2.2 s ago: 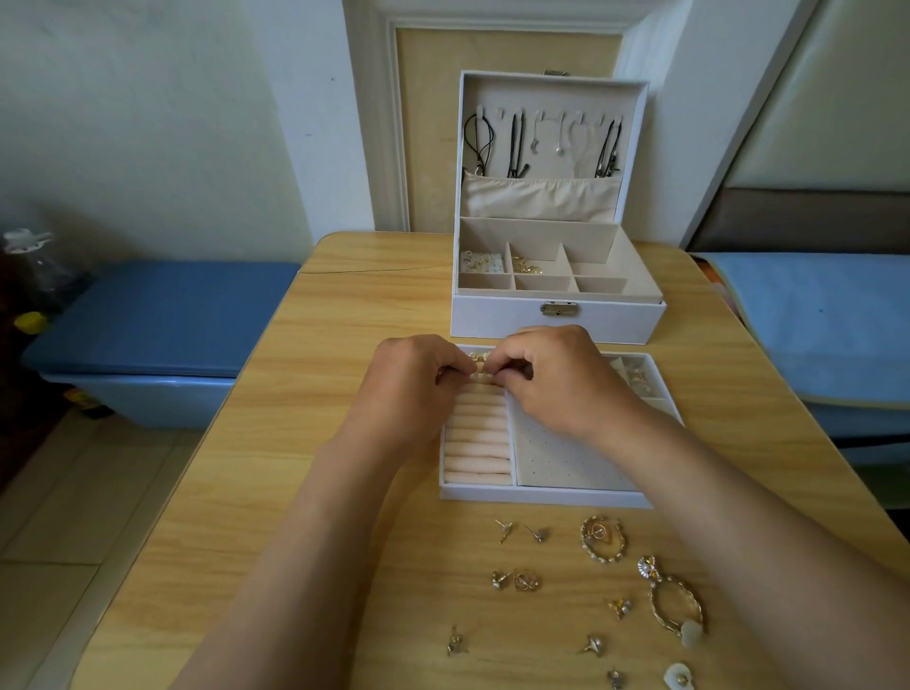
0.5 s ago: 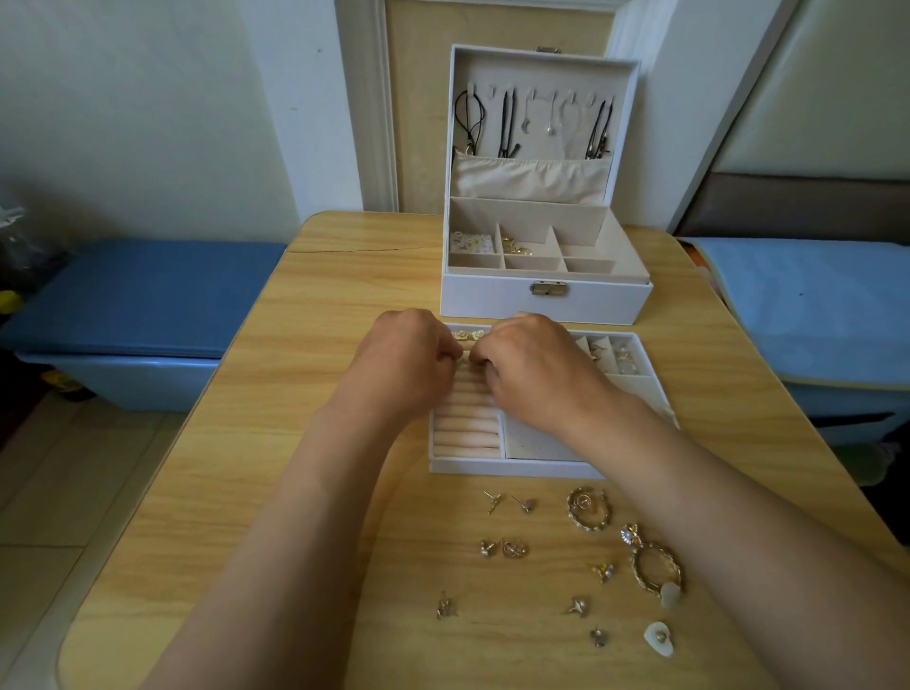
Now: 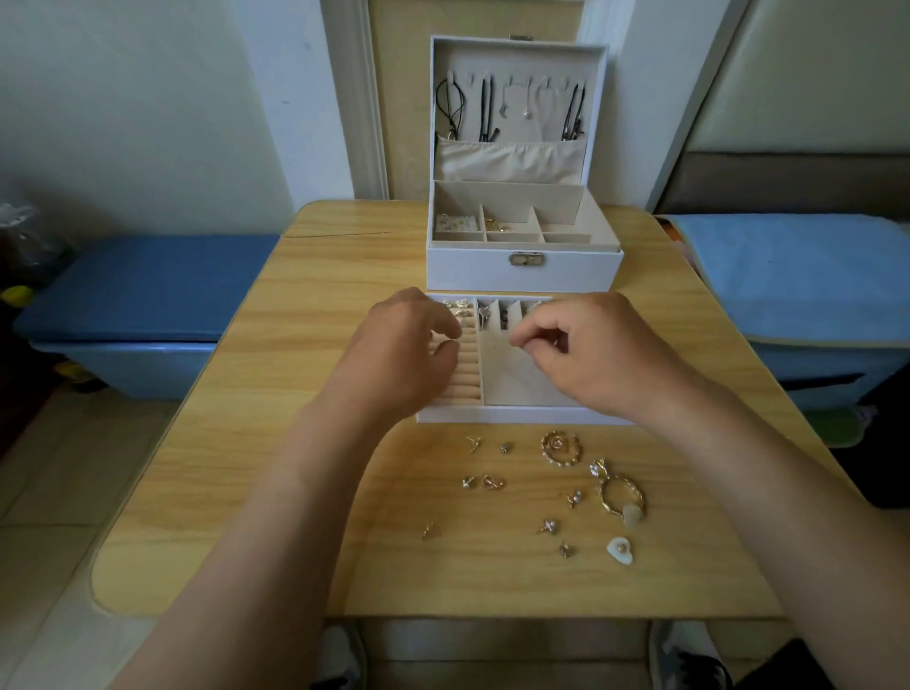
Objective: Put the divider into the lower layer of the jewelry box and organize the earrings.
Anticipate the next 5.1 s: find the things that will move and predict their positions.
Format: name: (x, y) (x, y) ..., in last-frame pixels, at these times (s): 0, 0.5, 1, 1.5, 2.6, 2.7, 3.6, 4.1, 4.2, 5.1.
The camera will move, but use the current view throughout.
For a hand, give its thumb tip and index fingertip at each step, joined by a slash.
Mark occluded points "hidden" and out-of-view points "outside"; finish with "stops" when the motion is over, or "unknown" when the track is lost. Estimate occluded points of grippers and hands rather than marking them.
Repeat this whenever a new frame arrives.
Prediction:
gold twisted hoop earring: (562, 448) (562, 448) (562, 448) (563, 451) (551, 366) (549, 357) (534, 347) (512, 344) (510, 343) (457, 315)
gold twisted hoop earring: (621, 497) (621, 497) (621, 497) (620, 495) (594, 365) (591, 353) (557, 338) (533, 335) (530, 336) (468, 312)
left hand: (449, 340)/(458, 331) (501, 448)/(513, 437) (514, 450)/(533, 439) (549, 461)/(561, 468) (530, 356)/(540, 359) (527, 354)/(541, 343) (533, 349)/(528, 334) (509, 349)/(504, 332) (505, 347)/(499, 330) (445, 316)/(449, 302)
right hand: (529, 342)/(506, 342) (607, 417)/(593, 419) (616, 473)/(619, 468) (621, 474)/(628, 482) (603, 379)/(603, 365) (598, 372)/(601, 355) (559, 356)/(572, 336) (536, 352)/(540, 319) (530, 353)/(538, 327) (469, 322)/(468, 307)

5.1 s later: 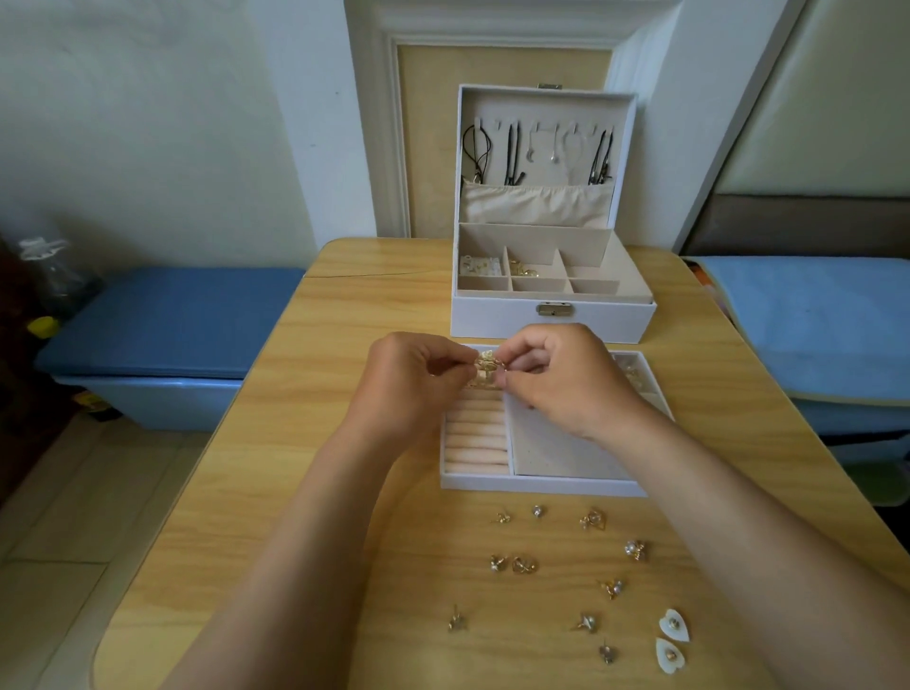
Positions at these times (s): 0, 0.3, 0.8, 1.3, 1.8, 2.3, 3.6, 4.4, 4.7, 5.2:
gold twisted hoop earring: (482, 368) (480, 373) (478, 386) (476, 393) (477, 398) (477, 400) (474, 398) (476, 396) (477, 405) (473, 421)
gold twisted hoop earring: (495, 367) (492, 372) (490, 385) (488, 393) (487, 397) (489, 400) (484, 397) (485, 393) (488, 400) (484, 418)
left hand: (470, 371)/(475, 356) (469, 375)/(474, 361) (467, 385)/(472, 368) (467, 392)/(472, 375) (466, 394)/(474, 374) (466, 399)/(476, 383) (471, 396)/(475, 394) (471, 395)/(475, 398) (474, 394)/(476, 397) (471, 412)/(473, 413)
right hand: (495, 377)/(495, 363) (491, 384)/(491, 369) (493, 394)/(491, 381) (491, 400)/(488, 385) (488, 393)/(486, 393) (489, 393)/(485, 397) (484, 400)/(476, 394) (483, 398)/(481, 397) (485, 402)/(485, 402) (483, 418)/(487, 422)

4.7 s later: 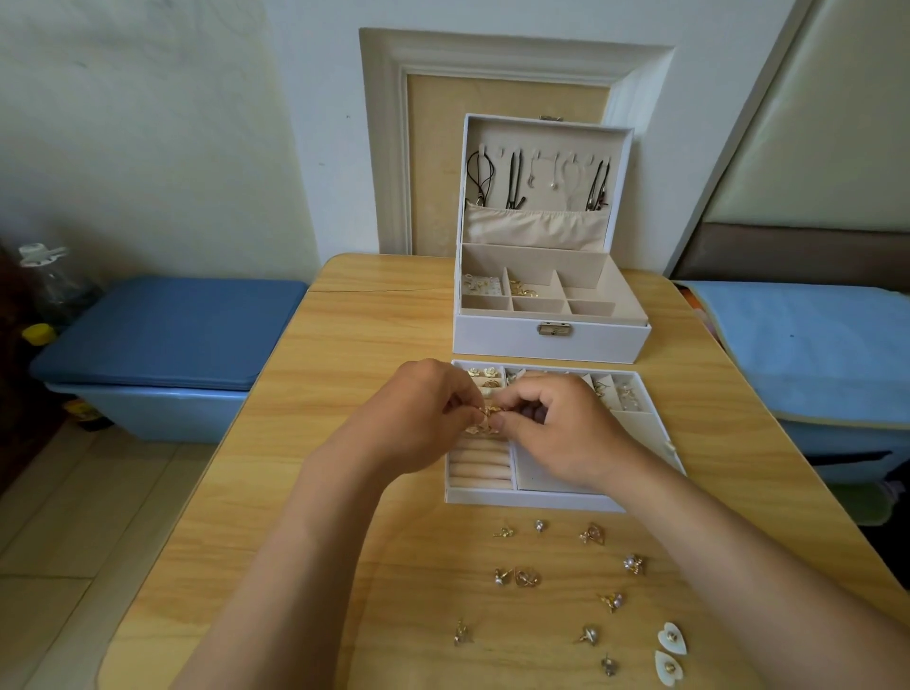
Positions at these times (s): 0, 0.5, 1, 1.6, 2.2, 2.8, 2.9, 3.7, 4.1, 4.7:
gold twisted hoop earring: (482, 421) (478, 438) (481, 437) (482, 441) stops
gold twisted hoop earring: (492, 417) (489, 434) (490, 436) (493, 439) stops
left hand: (479, 410)/(481, 413) (476, 428)/(478, 429) (476, 434)/(480, 432) (473, 432)/(479, 435) (475, 435)/(481, 441) (470, 436)/(481, 433) (471, 437)/(482, 433) (476, 439)/(475, 442) (476, 438)/(479, 442) (473, 437)/(477, 433)
right hand: (489, 418)/(489, 418) (487, 434)/(491, 439) (487, 438)/(492, 444) (497, 441)/(498, 442) (495, 442)/(494, 447) (499, 435)/(491, 439) (499, 435)/(491, 440) (501, 452)/(493, 461) (499, 460)/(486, 467) (508, 439)/(500, 440)

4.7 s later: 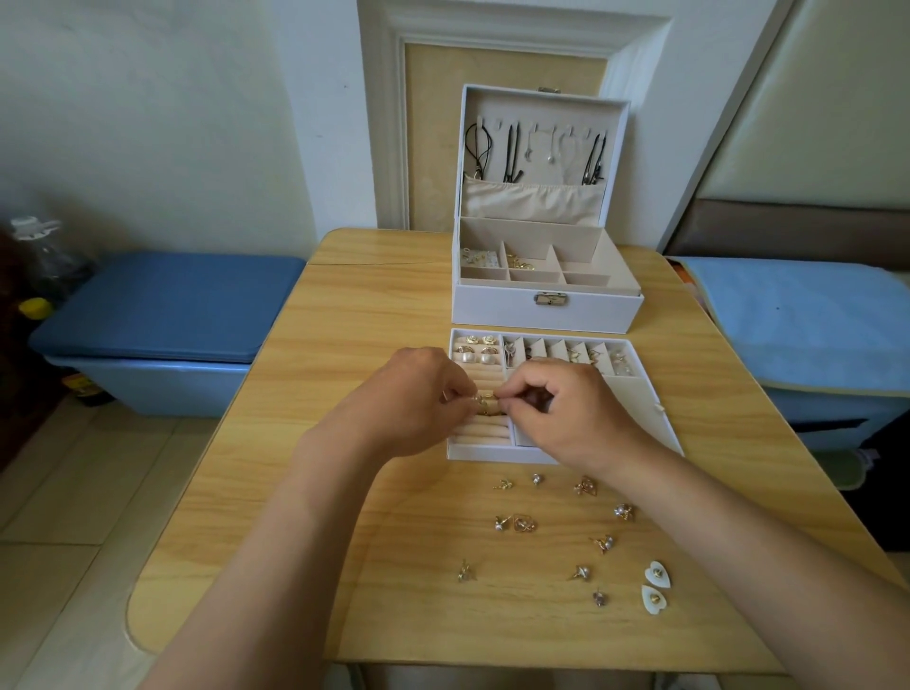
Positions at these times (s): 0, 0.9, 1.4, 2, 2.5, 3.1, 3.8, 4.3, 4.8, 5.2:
left hand: (473, 398)/(477, 395) (464, 391)/(470, 396) (465, 388)/(470, 389) (460, 392)/(468, 390) (477, 400)/(472, 401) (477, 397)/(474, 399) (493, 456)/(506, 460) (494, 485)/(506, 488) (499, 496)/(512, 489) (510, 501)/(523, 503)
right hand: (506, 401)/(499, 401) (501, 401)/(496, 402) (502, 398)/(494, 393) (503, 397)/(492, 399) (497, 398)/(488, 397) (499, 397)/(488, 394) (559, 454)/(547, 454) (586, 473)/(571, 477) (576, 481)/(562, 487) (593, 478)/(581, 482)

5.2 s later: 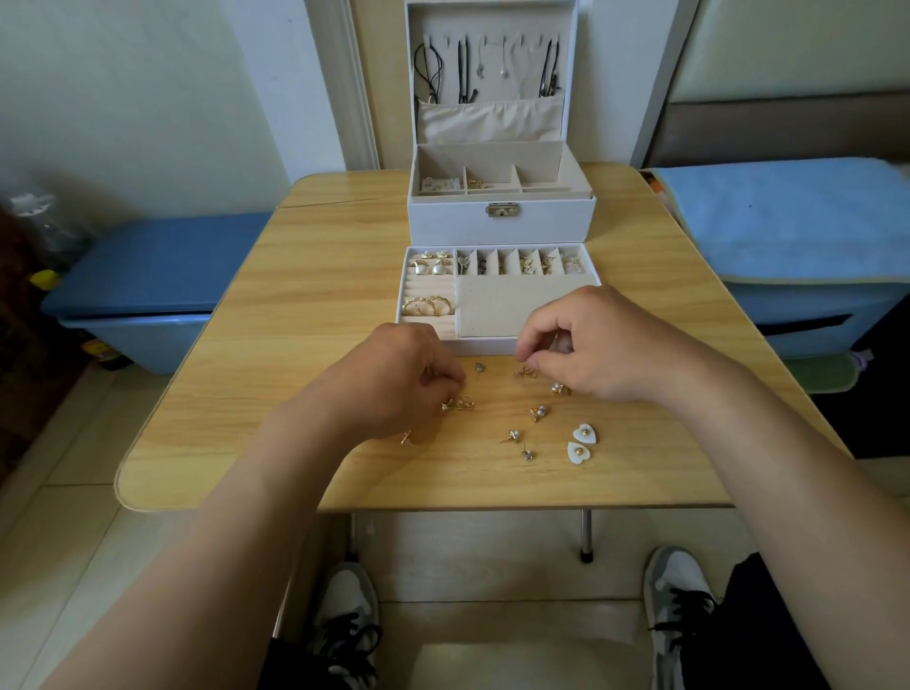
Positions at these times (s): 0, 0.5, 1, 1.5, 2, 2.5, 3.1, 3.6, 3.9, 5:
rose-gold openwork drop earring: (465, 404) (470, 403) (485, 359) (492, 337) (478, 316) (473, 314) (466, 312) (440, 292) (429, 288) hidden
rose-gold openwork drop earring: (528, 370) (528, 370) (527, 370) (530, 368) (529, 340) (501, 317) (491, 313) (452, 284) (451, 270) (441, 270)
left hand: (452, 383)/(466, 386) (474, 395)/(472, 396) (481, 354)/(476, 351) (485, 338)/(498, 326) (473, 318)/(478, 307) (465, 297)/(469, 292) (471, 297)/(473, 287) (437, 270)/(437, 263) (434, 265)/(434, 258) (409, 250)/(412, 250)
right hand: (528, 357)/(515, 360) (560, 338)/(544, 344) (529, 366)/(529, 365) (534, 365)/(538, 363) (527, 325)/(513, 324) (494, 295)/(491, 278) (481, 288)/(480, 270) (441, 298)/(456, 259) (455, 275)/(453, 262) (447, 265)/(430, 263)

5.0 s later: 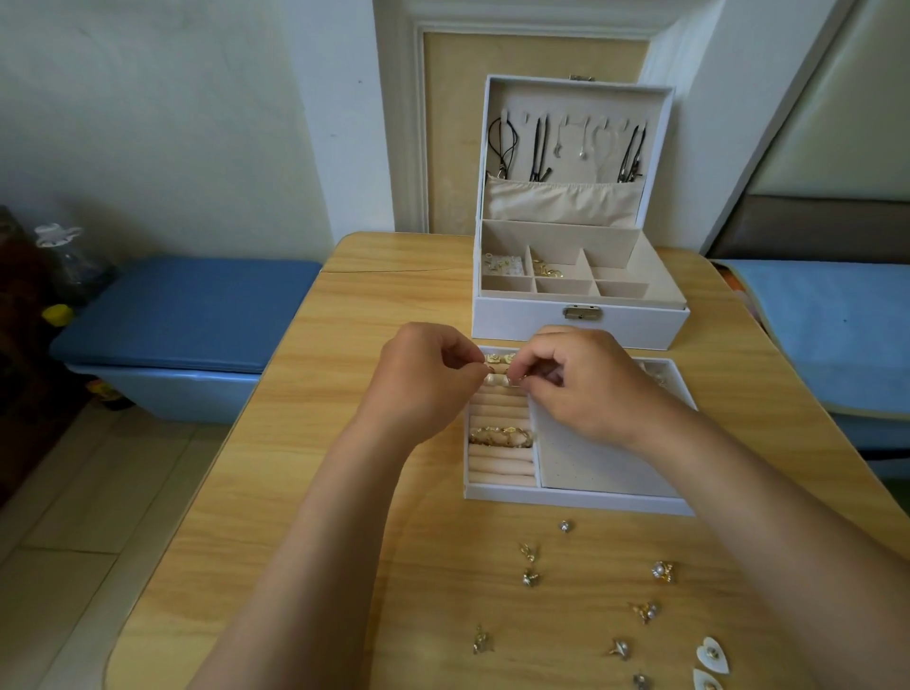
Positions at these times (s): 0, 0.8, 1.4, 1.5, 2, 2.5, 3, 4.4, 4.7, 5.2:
left hand: (480, 362)/(485, 363) (476, 364)/(488, 357) (477, 362)/(489, 356) (475, 360)/(487, 354) (474, 360)/(486, 354) (481, 365)/(487, 357) (483, 361)/(484, 356) (468, 374)/(483, 380) (483, 377)/(489, 385) (476, 384)/(488, 388)
right hand: (520, 379)/(505, 380) (536, 379)/(503, 381) (532, 380)/(507, 380) (550, 374)/(522, 365) (533, 383)/(516, 377) (518, 369)/(506, 360) (493, 369)/(492, 358) (540, 364)/(538, 364) (552, 377)/(551, 376) (554, 373)/(555, 371)

